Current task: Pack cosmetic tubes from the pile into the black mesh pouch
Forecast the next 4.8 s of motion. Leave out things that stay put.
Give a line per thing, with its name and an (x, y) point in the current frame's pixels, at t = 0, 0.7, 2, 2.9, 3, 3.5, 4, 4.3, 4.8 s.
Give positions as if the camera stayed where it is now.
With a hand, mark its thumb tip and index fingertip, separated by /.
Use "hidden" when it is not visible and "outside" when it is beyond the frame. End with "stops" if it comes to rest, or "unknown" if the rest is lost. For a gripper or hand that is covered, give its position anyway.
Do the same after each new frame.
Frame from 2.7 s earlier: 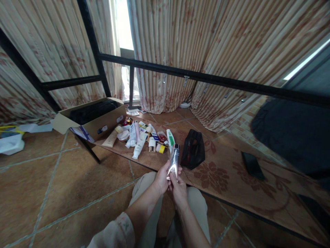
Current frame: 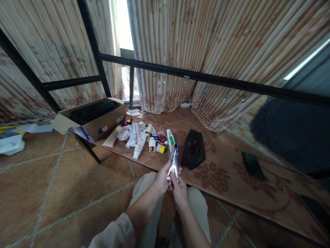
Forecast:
left hand: (170, 161)/(180, 168) (169, 161)/(180, 168) (166, 159)/(176, 163) (166, 159)/(177, 163) (166, 159)/(177, 163) (167, 159)/(180, 166) (173, 167)/(179, 174) (176, 180)/(174, 185) (168, 180)/(169, 175)
right hand: (172, 173)/(169, 179) (176, 173)/(170, 182) (178, 179)/(175, 182) (177, 179)/(173, 185) (174, 180)/(172, 187) (174, 180)/(171, 185) (178, 178)/(175, 185) (178, 178)/(175, 186) (174, 179)/(171, 184)

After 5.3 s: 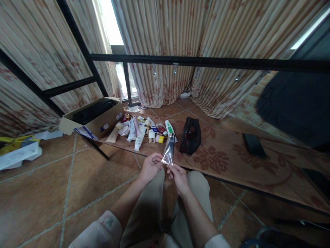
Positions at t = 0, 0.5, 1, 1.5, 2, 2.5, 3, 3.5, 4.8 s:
left hand: (165, 163)/(164, 160) (165, 170)/(162, 161) (167, 167)/(167, 175) (166, 167)/(166, 173) stops

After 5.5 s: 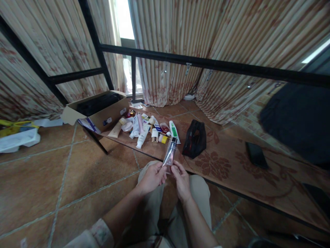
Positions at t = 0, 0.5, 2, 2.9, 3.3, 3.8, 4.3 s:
shiny silver-pink cosmetic tube: (170, 155) (174, 158) (174, 165) stops
left hand: (168, 167)/(168, 172) (173, 177)/(172, 177) (169, 173)/(171, 171) stops
right hand: (173, 167)/(173, 161) (173, 167)/(171, 163) (176, 166)/(172, 166) (180, 164)/(171, 166) (178, 165)/(172, 167) (175, 166)/(171, 166) (174, 167)/(170, 166)

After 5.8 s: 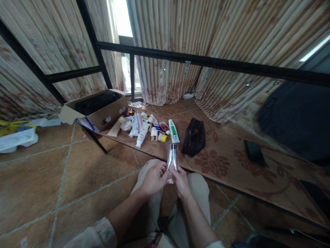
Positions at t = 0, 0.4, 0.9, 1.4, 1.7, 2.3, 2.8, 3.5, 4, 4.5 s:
left hand: (169, 171)/(170, 171) (169, 172)/(170, 171) (169, 172)/(170, 171) (169, 172)/(169, 170) (169, 172)/(170, 170) (169, 172)/(170, 170) (168, 172)/(170, 170) (172, 175)/(170, 170) (173, 178)/(172, 169) (172, 179)/(173, 170)
right hand: (170, 168)/(168, 165) (170, 168)/(169, 165) (170, 168)/(168, 165) (170, 168)/(168, 165) (171, 167)/(168, 165) (171, 166)/(169, 165) (178, 163)/(170, 165) (173, 166)/(169, 164) stops

